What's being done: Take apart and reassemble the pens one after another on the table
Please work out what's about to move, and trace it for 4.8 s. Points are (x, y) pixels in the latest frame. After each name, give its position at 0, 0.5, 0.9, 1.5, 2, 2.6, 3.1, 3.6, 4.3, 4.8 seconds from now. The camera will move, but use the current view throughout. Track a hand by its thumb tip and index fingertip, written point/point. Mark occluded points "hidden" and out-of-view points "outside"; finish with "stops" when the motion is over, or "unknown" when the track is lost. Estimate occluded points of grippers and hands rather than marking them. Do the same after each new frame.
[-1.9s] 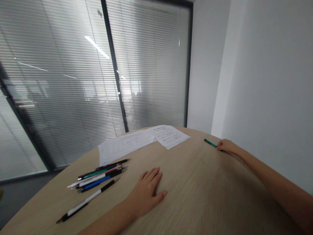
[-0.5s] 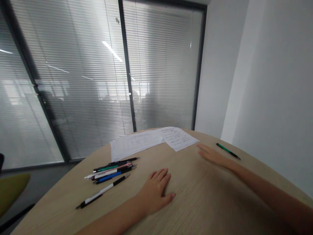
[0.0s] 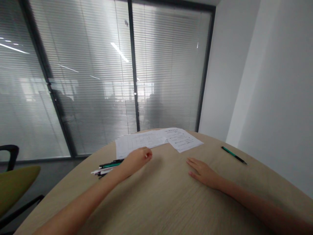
green pen (barrel with black clip): (112, 166) (112, 166) (112, 166) (112, 166) (115, 166) (126, 150) (167, 167) (168, 169) (171, 180) (178, 178)
left hand: (150, 158)/(151, 158) (111, 164)/(113, 166) (114, 164)/(116, 166) (112, 164)/(116, 166) (112, 166)/(116, 168) (126, 152)/(127, 153) (170, 169)/(168, 167) (170, 171)/(167, 171) (173, 174)/(174, 176) (174, 185)/(176, 183)
right hand: (189, 173)/(187, 162) (189, 173)/(187, 163) (188, 173)/(186, 163) (189, 173)/(186, 163) (188, 173)/(186, 163) (188, 173)/(186, 162) (188, 173)/(186, 162) (183, 173)/(183, 183) (185, 174)/(181, 176) (187, 166)/(192, 179)

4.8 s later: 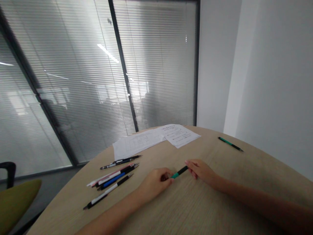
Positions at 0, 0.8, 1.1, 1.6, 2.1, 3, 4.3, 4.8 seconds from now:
green pen (barrel with black clip): (175, 175) (174, 162) (174, 162) (149, 162) (138, 165) (136, 162) (137, 163) (145, 161)
left hand: (173, 182)/(176, 179) (164, 166)/(162, 171) (163, 165)/(161, 171) (142, 148)/(144, 148) (135, 144)/(133, 151) (130, 140)/(128, 148) (131, 143)/(129, 150) (137, 145)/(137, 149)

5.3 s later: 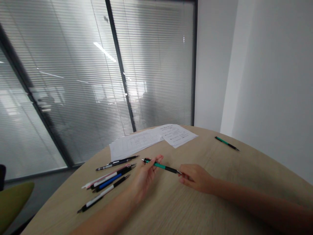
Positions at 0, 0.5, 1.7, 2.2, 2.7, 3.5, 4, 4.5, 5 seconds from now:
green pen (barrel with black clip): (161, 166) (167, 161) (169, 162) (168, 162) stops
left hand: (155, 160)/(152, 160) (159, 161)/(159, 161) (159, 163)/(157, 174) (159, 164)/(157, 174) (159, 164)/(158, 173) (159, 163)/(158, 172) (158, 163)/(158, 172) (159, 163)/(158, 173) (156, 163)/(156, 171)
right hand: (180, 180)/(181, 179) (185, 159)/(187, 167) (186, 156)/(187, 164) (186, 156)/(185, 162) (185, 157)/(186, 161) (184, 158)/(182, 155) (185, 158)/(184, 158) (185, 156)/(187, 163) (186, 155)/(186, 158)

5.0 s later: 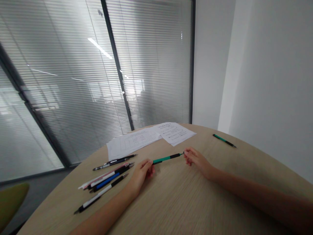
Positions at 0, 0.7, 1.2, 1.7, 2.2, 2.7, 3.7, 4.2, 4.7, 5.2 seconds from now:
green pen (barrel with black clip): (164, 159) (162, 158) (162, 159) (163, 159) (162, 159) (160, 157) (157, 155) (159, 157) (160, 158) (152, 155)
small silver pen tip cone: (185, 153) (189, 153) (193, 153) hidden hidden hidden hidden hidden hidden hidden
small metal pen spring: hidden hidden hidden hidden hidden (184, 151) (187, 156) stops
left hand: (154, 161)/(154, 170) (152, 160)/(152, 168) (153, 160)/(152, 168) (152, 160)/(152, 168) (151, 159)/(151, 167) (150, 158)/(150, 166) (147, 157)/(147, 165) (148, 158)/(149, 167) (149, 158)/(150, 167) (141, 156)/(143, 164)
right hand: (184, 153)/(185, 155) (189, 154)/(188, 154) (198, 157)/(193, 157) (184, 155)/(180, 155) (185, 156)/(182, 155) (187, 150)/(185, 150) (189, 157)/(188, 159) (190, 153)/(186, 154) (185, 154)/(186, 158) (190, 149)/(192, 154)

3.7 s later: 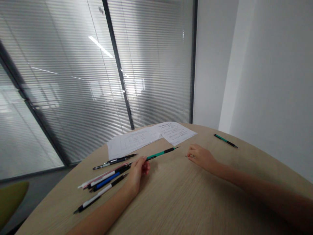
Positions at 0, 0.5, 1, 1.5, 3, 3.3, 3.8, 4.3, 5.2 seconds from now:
green pen (barrel with black clip): (157, 155) (160, 157) (161, 157) (152, 155) (163, 164) (163, 161) (159, 158) (153, 155) (155, 163)
black pen grip sleeve: hidden hidden hidden hidden (176, 166) (177, 161) (178, 158) (180, 156) (180, 164)
left hand: (148, 156)/(148, 164) (149, 157)/(150, 167) (150, 158)/(151, 167) (141, 155)/(143, 163) (152, 160)/(150, 169) (148, 157)/(148, 167) (145, 156)/(146, 165) (141, 155)/(141, 163) (144, 157)/(143, 166)
right hand: (189, 157)/(189, 159) (191, 152)/(187, 154) (186, 154)/(187, 158) (191, 149)/(193, 154) (181, 169)/(180, 168) (183, 164)/(182, 164) (185, 160)/(185, 161) (185, 161)/(187, 161) (181, 165)/(184, 164)

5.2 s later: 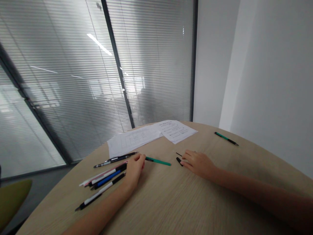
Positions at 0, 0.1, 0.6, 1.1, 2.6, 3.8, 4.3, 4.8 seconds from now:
green pen (barrel with black clip): (156, 161) (156, 161) (153, 161) (153, 160) (168, 166) (162, 160) (165, 166) (165, 166)
small white plastic pen insert: hidden hidden hidden (163, 171) (170, 177) (176, 185) (176, 153) (180, 163)
left hand: (144, 155)/(143, 164) (145, 155)/(143, 164) (144, 151)/(141, 158) (147, 151)/(142, 158) (167, 172)/(168, 178) (158, 166)/(161, 166) (158, 170)/(161, 169) (158, 170)/(160, 171)
right hand: (182, 163)/(184, 162) (182, 161)/(184, 161) (183, 160)/(185, 162) (184, 159)/(185, 161) (180, 160)/(184, 167) (179, 182)/(179, 184) (184, 161)/(180, 160) (184, 163)/(180, 163)

